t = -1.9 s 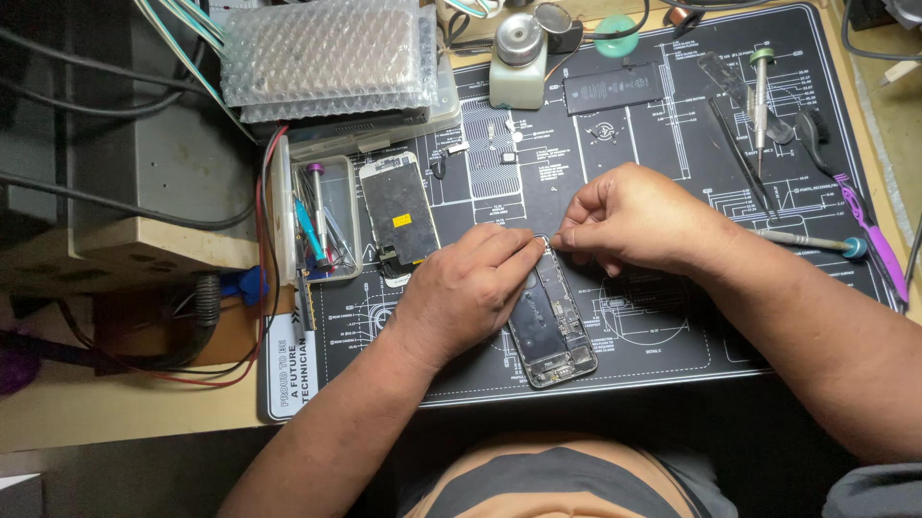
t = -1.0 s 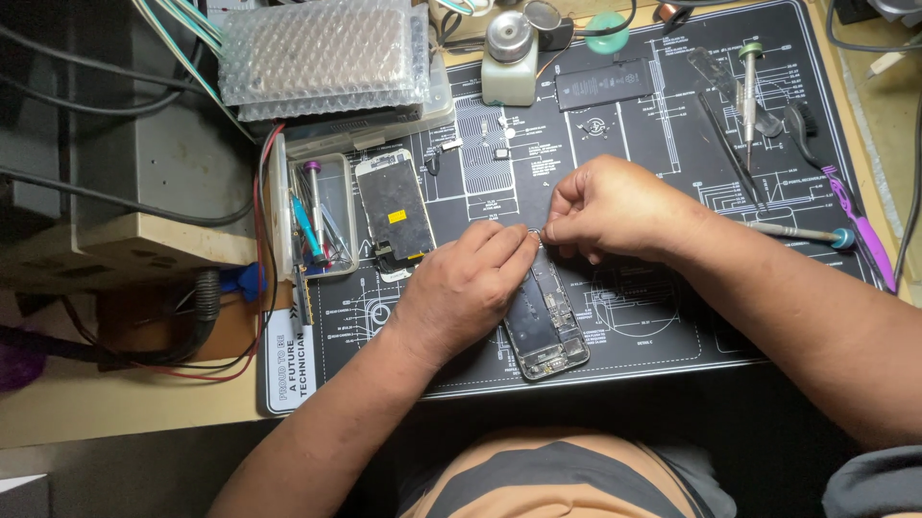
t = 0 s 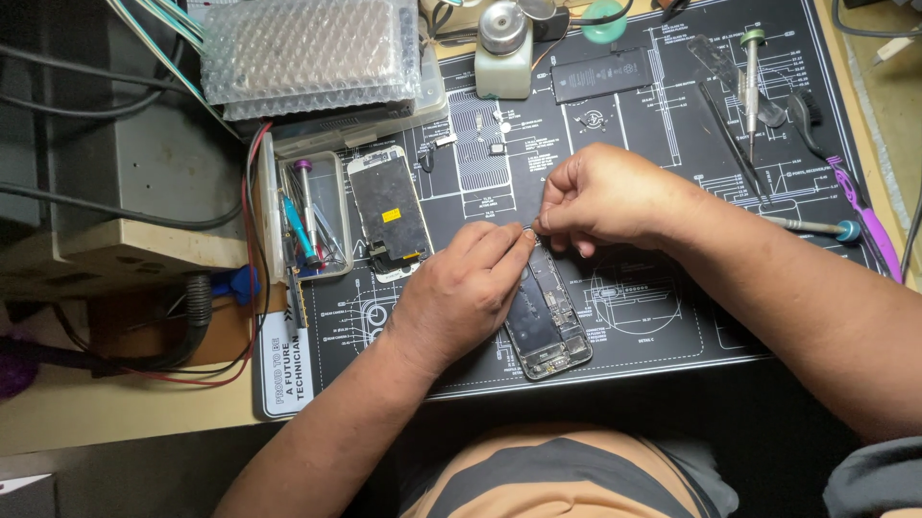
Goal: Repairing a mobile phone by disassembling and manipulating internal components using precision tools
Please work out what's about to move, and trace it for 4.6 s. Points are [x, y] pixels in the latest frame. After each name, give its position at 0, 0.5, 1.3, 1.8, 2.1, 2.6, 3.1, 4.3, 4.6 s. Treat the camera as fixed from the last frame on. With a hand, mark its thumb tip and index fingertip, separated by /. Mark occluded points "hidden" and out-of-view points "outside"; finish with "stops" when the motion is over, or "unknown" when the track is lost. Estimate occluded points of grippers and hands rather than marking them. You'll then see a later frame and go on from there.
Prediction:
silver screwdriver with black cap: hidden hidden hidden hidden hidden [663, 196] [665, 196] [580, 205] [579, 206]
right hand: [538, 231]/[550, 235] [537, 231]/[553, 236] [546, 231]/[557, 236] [549, 234]/[561, 240] [609, 159]/[618, 173] [719, 158]/[724, 156] [679, 225]/[676, 201] [570, 222]/[588, 147] [561, 224]/[576, 155]

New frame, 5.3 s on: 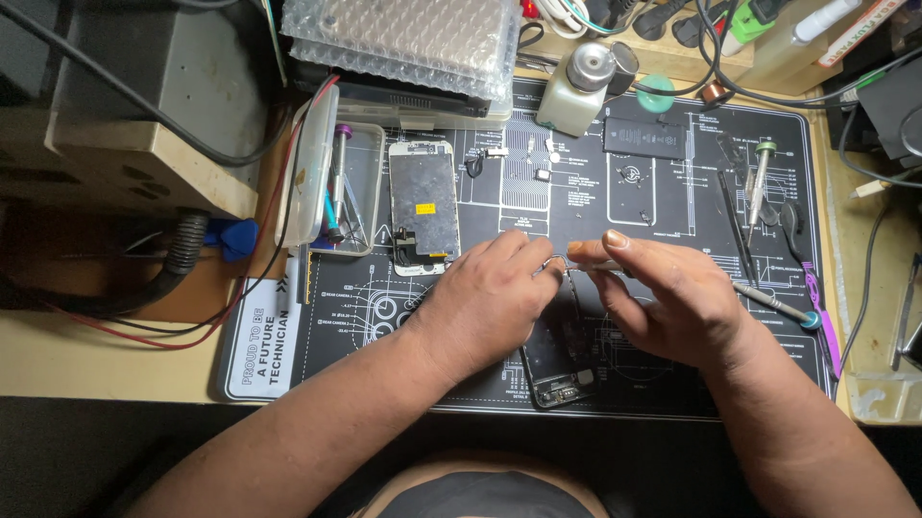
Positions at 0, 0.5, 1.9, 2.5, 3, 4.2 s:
silver screwdriver with black cap: [602, 265] [599, 267] [605, 255] [607, 252] [696, 216] [713, 167]
left hand: [540, 280]/[547, 273] [538, 282]/[550, 271] [528, 280]/[537, 288] [534, 281]/[541, 283] [522, 273]/[560, 238] [516, 253]/[504, 269]
right hand: [590, 267]/[600, 230] [601, 261]/[595, 242] [593, 256]/[614, 228] [599, 246]/[617, 217] [663, 228]/[834, 171] [675, 177]/[680, 164]

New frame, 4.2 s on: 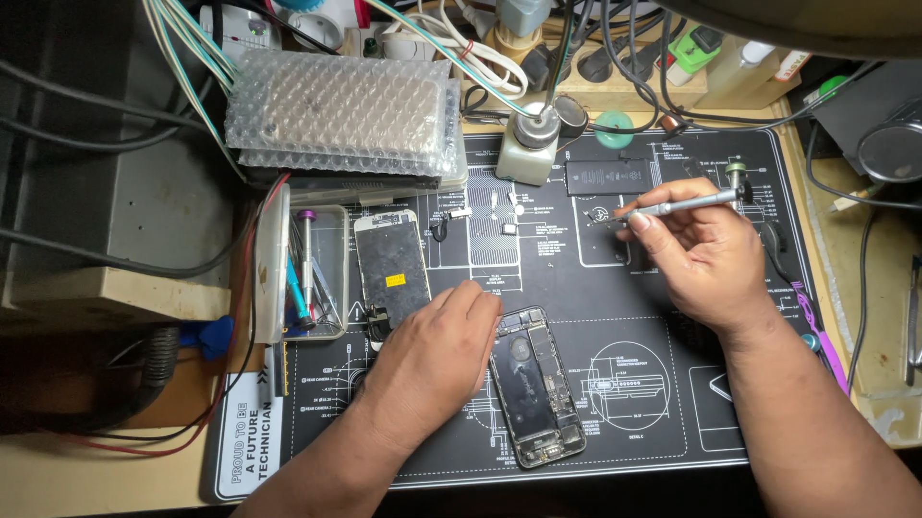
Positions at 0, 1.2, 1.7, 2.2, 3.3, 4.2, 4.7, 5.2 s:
silver screwdriver with black cap: [677, 206] [707, 197] [712, 209] [711, 205] [723, 207] [724, 225] [725, 240] [725, 240]
black tweezers: [702, 251] [702, 251] [702, 251] [702, 251] [702, 251] [689, 213] [673, 219] [648, 230]
left hand: [489, 315]/[479, 334] [505, 309]/[529, 280] [480, 291]/[510, 267] [511, 330]/[523, 329] [509, 313]/[514, 300] [507, 316]/[512, 305] [506, 317]/[510, 306] [506, 312]/[510, 296]
right hand: [639, 220]/[642, 207] [664, 211]/[667, 200] [675, 219]/[683, 207] [660, 214]/[669, 199] [722, 222]/[739, 193] [670, 221]/[658, 210] [651, 226]/[647, 217] [657, 233]/[642, 226]

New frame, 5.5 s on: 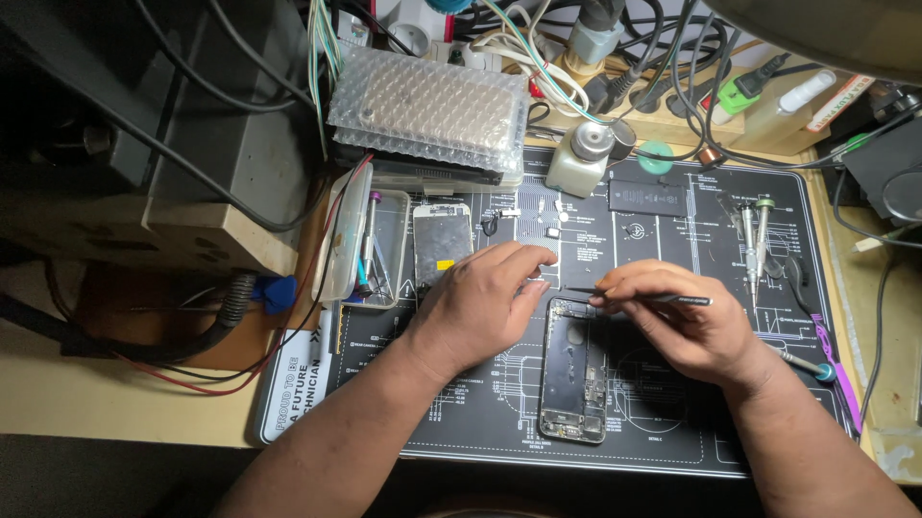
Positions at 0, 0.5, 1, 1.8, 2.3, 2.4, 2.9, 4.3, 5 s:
black tweezers: [645, 296] [622, 325] [660, 291] [689, 280] [682, 282] [684, 279] [622, 322] [637, 312] [642, 314]
left hand: [539, 284]/[553, 263] [544, 270]/[558, 256] [551, 272]/[558, 252] [561, 279]/[574, 242] [569, 289]/[584, 254] [569, 290]/[587, 258] [545, 285]/[553, 278] [547, 315]/[546, 320] [549, 309]/[546, 318]
right hand: [618, 301]/[608, 296] [598, 327]/[581, 325] [625, 298]/[622, 286] [645, 294]/[652, 279] [635, 296]/[641, 287] [641, 293]/[646, 283] [600, 322]/[586, 321] [608, 317]/[595, 307] [605, 323]/[597, 316]

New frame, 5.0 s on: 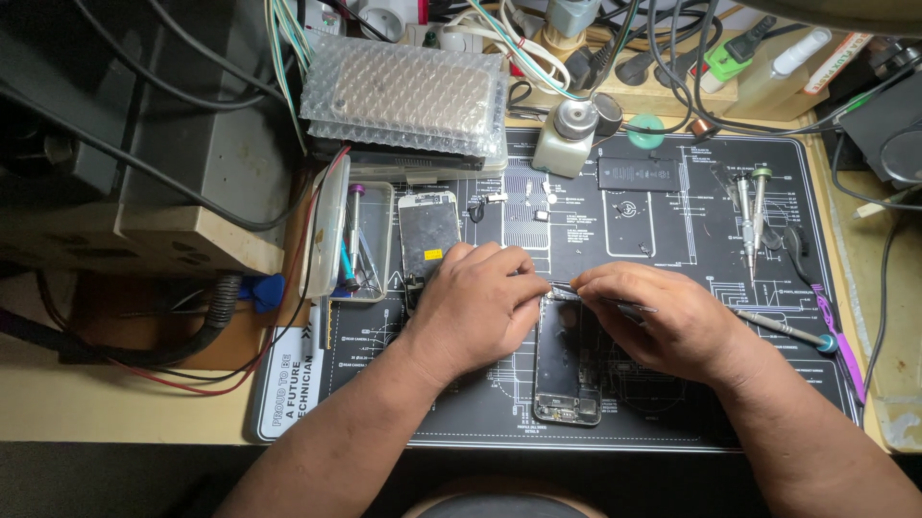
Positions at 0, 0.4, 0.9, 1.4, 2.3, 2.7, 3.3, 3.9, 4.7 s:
silver screwdriver with black cap: [746, 222] [746, 222] [746, 222] [746, 222] [772, 176] [882, 173] [745, 209] [737, 213] [639, 242]
black tweezers: [605, 298] [609, 297] [700, 242] [724, 230] [705, 265] stops
left hand: [536, 294]/[534, 303] [535, 297]/[541, 300] [534, 288]/[544, 272] [536, 293]/[549, 258] [535, 291]/[546, 257] [534, 290]/[545, 255] [535, 287]/[544, 252] [534, 289]/[544, 253] [568, 280]/[570, 266]
right hand: [593, 305]/[584, 299] [592, 304]/[583, 298] [686, 249]/[671, 240] [679, 252]/[692, 225] [756, 196]/[754, 211] [788, 193]/[844, 178] [682, 220]/[688, 216] [678, 219]/[686, 214] [629, 245]/[628, 243]

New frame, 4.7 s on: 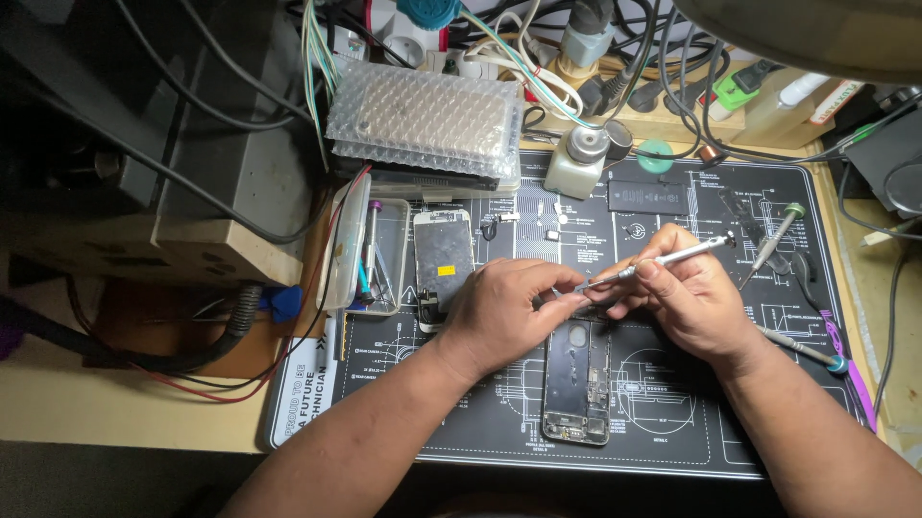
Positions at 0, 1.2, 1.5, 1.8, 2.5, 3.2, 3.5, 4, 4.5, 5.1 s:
silver screwdriver with black cap: [663, 262] [674, 263] [674, 265] [681, 265] [645, 289] [638, 293] [637, 294] [672, 281] [650, 286] [639, 289]
left hand: [581, 297]/[583, 283] [584, 292]/[584, 294] [582, 295]/[582, 294] [574, 297]/[573, 281] [543, 303]/[537, 310] [545, 312]/[541, 313] [543, 309]/[539, 312] [544, 305]/[540, 308] [554, 332]/[569, 314] [554, 351]/[564, 315]
right hand: [642, 264]/[640, 263] [644, 271]/[640, 267] [644, 273]/[640, 267] [648, 273]/[646, 265] [598, 300]/[608, 296] [593, 304]/[602, 299] [594, 303]/[603, 298] [624, 283]/[634, 280] [603, 294]/[612, 289] [594, 300]/[603, 294]

